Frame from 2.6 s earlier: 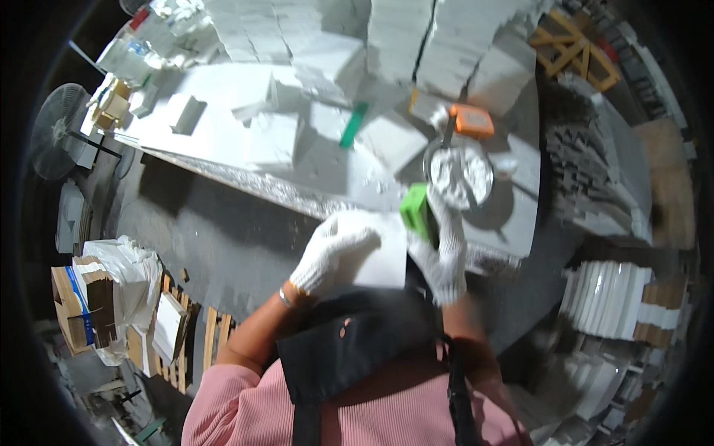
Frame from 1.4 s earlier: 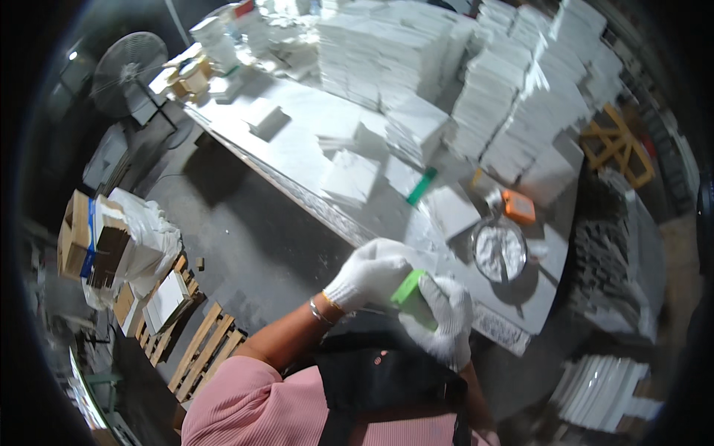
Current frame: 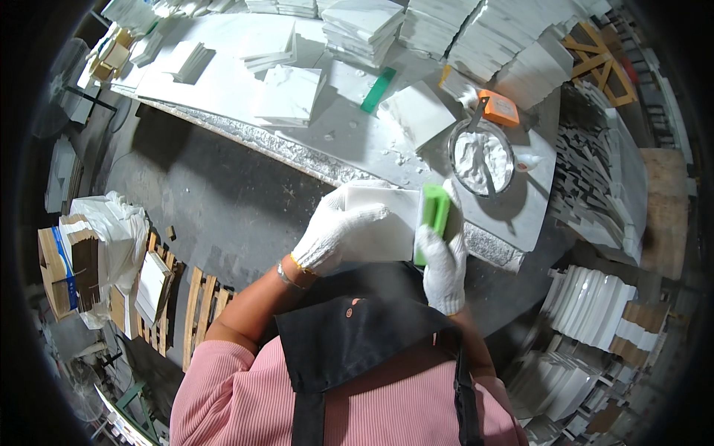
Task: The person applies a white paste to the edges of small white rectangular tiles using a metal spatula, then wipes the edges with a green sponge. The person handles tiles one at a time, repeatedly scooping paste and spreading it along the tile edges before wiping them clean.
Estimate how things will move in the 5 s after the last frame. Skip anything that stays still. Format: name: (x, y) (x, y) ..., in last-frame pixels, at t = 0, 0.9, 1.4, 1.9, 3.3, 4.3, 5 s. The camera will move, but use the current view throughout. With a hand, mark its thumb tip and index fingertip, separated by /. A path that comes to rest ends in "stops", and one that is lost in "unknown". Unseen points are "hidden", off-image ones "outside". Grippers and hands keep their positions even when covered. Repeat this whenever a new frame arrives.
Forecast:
white square marble tile: (382, 224) (382, 224) (371, 210) (383, 224) (385, 217) (400, 221) (406, 236)
green sponge block: (432, 221) (433, 196) (415, 211) (438, 193) (439, 204) (526, 211) (528, 210)
left hand: (384, 213)/(386, 191) (382, 212)/(381, 188) (372, 199)/(373, 178) (383, 210)/(382, 188) (383, 203)/(384, 180) (400, 209)/(408, 193) (393, 216)/(407, 204)
right hand: (424, 226)/(444, 188) (420, 205)/(442, 172) (404, 224)/(436, 178) (418, 209)/(438, 176) (415, 220)/(447, 178) (516, 210)/(543, 199) (466, 180)/(477, 156)

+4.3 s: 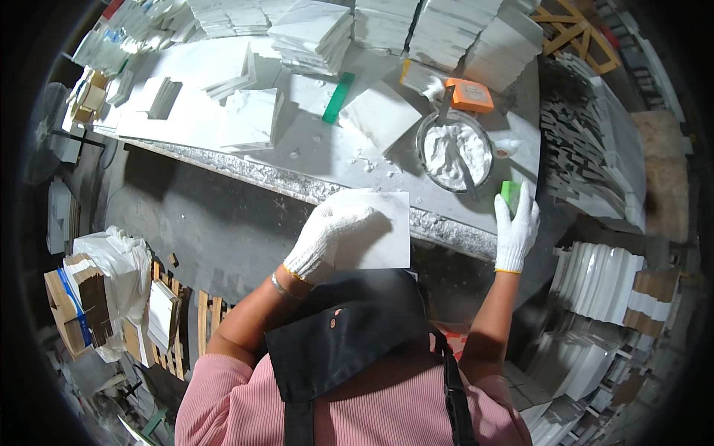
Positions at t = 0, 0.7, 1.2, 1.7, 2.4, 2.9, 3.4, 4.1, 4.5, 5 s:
white square marble tile: (371, 231) (380, 245) (377, 244) (360, 235) (385, 198) (384, 176) stops
flat metal spatula: (465, 172) (465, 172) (465, 172) (465, 172) (465, 172) (468, 174) (487, 165) (380, 183) (352, 166) (380, 181)
left hand: (369, 219)/(378, 201) (362, 227)/(377, 212) (357, 221)/(369, 204) (351, 207)/(376, 206) (371, 213)/(368, 172) (374, 186)/(375, 171) (380, 188)/(378, 174) (374, 187)/(380, 177) (376, 185)/(384, 159) (379, 188)/(379, 178)
right hand: (502, 198)/(529, 183) (437, 179)/(447, 150) (408, 214)/(402, 192) (386, 260)/(411, 179) (399, 209)/(406, 197) (465, 184)/(476, 168) (495, 180)/(493, 171) (409, 184)/(385, 166) (380, 167)/(363, 150) (407, 186)/(389, 170)

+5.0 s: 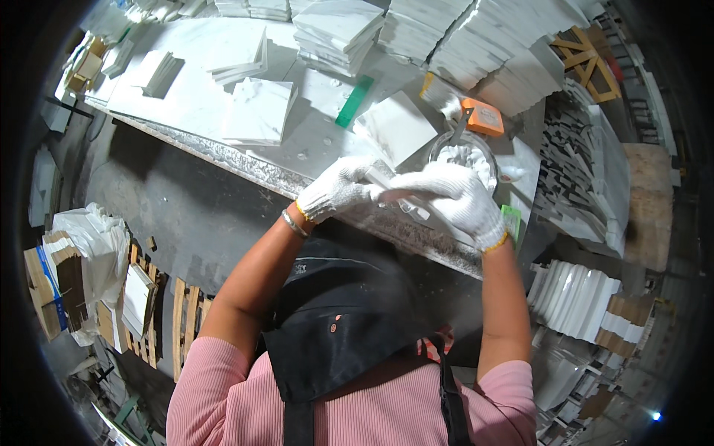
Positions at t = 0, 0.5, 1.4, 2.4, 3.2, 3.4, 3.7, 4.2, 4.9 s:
white square marble tile: (396, 192) (395, 191) (394, 190) (378, 147) (386, 143) (389, 145) (389, 144) (387, 142) (385, 138)
flat metal spatula: (390, 195) (396, 199) (420, 222) (444, 198) (408, 135) (408, 151) (407, 148) (403, 151) (384, 168)
left hand: (388, 201)/(388, 190) (383, 197)/(387, 189) (382, 198)/(391, 189) (401, 130)/(412, 114) (369, 171)/(386, 105) (375, 173)/(387, 106) (374, 171)/(387, 106) (373, 168)/(386, 106) (370, 166)/(387, 104)
right hand: (418, 203)/(403, 186) (428, 206)/(406, 187) (450, 228)/(430, 207) (445, 213)/(447, 182) (421, 150)/(413, 130) (423, 169)/(415, 146) (421, 162)/(415, 139) (415, 163)/(409, 139) (397, 185)/(395, 160)

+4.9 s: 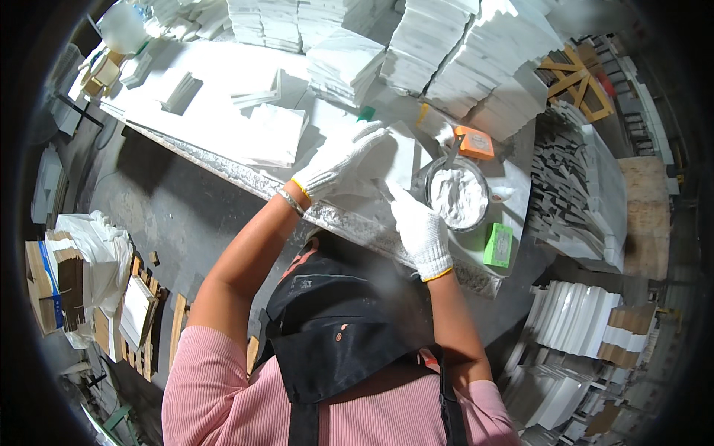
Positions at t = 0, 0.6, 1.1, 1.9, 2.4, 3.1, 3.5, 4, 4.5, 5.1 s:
white square marble tile: (385, 164) (386, 159) (386, 159) (382, 159) (384, 189) (380, 270) (378, 259) (376, 253) (378, 238) (414, 184)
flat metal spatula: (384, 191) (386, 213) (379, 236) hidden hidden (472, 221) (472, 221) (472, 221) (472, 221) (461, 225)
left hand: (371, 190)/(387, 132) (388, 225)/(357, 167) (388, 251)/(387, 249) (360, 176)/(383, 153) (367, 176)/(369, 165) (371, 244)/(378, 248) (370, 248)/(376, 239) (367, 248)/(373, 231) (368, 234)/(372, 216) (399, 181)/(393, 171)
right hand: (396, 206)/(394, 183) (388, 254)/(398, 206) (390, 261)/(399, 219) (472, 219)/(478, 207) (445, 226)/(464, 191) (433, 223)/(423, 199) (412, 241)/(406, 219) (401, 259)/(411, 222) (406, 261)/(417, 230) (463, 236)/(466, 215)

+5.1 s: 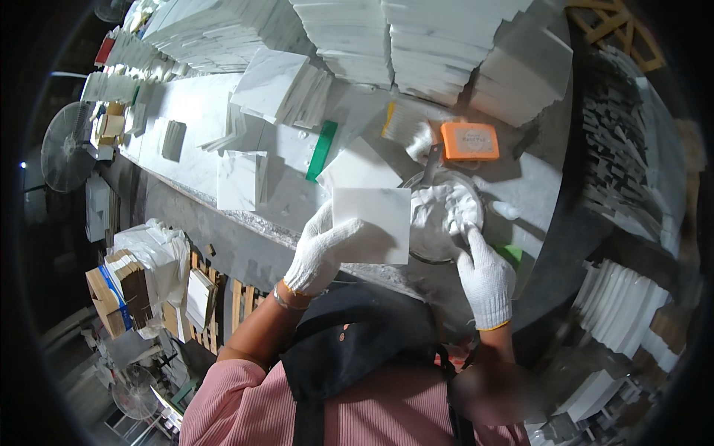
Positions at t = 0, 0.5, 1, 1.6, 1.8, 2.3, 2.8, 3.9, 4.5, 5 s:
white square marble tile: (371, 225) (358, 262) (339, 345) (322, 351) (314, 344) (325, 334) (328, 319) (322, 312) (331, 300) (326, 299)
flat metal spatula: (461, 242) (441, 240) (363, 317) (340, 329) (335, 346) (344, 299) (350, 287) (345, 289) (350, 265) (343, 293)
left hand: (354, 222)/(361, 199) (346, 259)/(352, 233) (331, 338)/(336, 311) (312, 348)/(316, 322) (308, 344)/(311, 318) (316, 331)/(321, 306) (323, 314)/(326, 289) (314, 308)/(320, 282) (319, 292)/(333, 270) (312, 293)/(330, 268)
right hand: (462, 255)/(469, 229) (459, 256)/(453, 232) (385, 322)/(375, 313) (369, 335)/(351, 325) (361, 348)/(343, 341) (374, 306)/(356, 293) (376, 292)/(361, 283) (372, 299)/(356, 282) (366, 271)/(356, 251) (363, 301)/(347, 285)

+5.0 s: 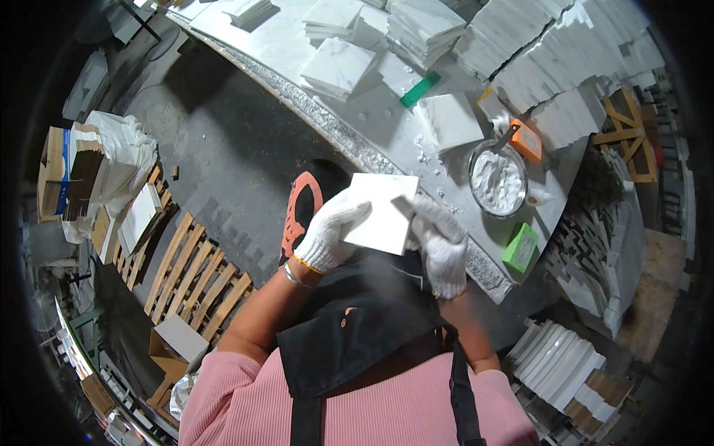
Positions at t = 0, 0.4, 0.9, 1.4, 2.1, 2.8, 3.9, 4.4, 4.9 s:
white square marble tile: (378, 213) (371, 206) (370, 203) (371, 199) (389, 211) (395, 241) (389, 235) (390, 231) (393, 229)
flat metal spatula: (406, 209) (409, 209) (396, 246) (406, 252) (500, 202) (507, 211) stops
left hand: (363, 202)/(383, 189) (357, 201)/(367, 184) (355, 198)/(364, 180) (342, 190)/(355, 177) (368, 212)/(380, 197) (377, 229)/(391, 214) (374, 228)/(387, 210) stops
right hand: (414, 229)/(409, 204) (428, 232)/(419, 204) (421, 253)/(409, 234) (430, 259)/(420, 243) (507, 214)/(513, 193) (444, 174)/(443, 156) (438, 192)/(441, 161) (448, 204)/(452, 181) (414, 244)/(411, 240)

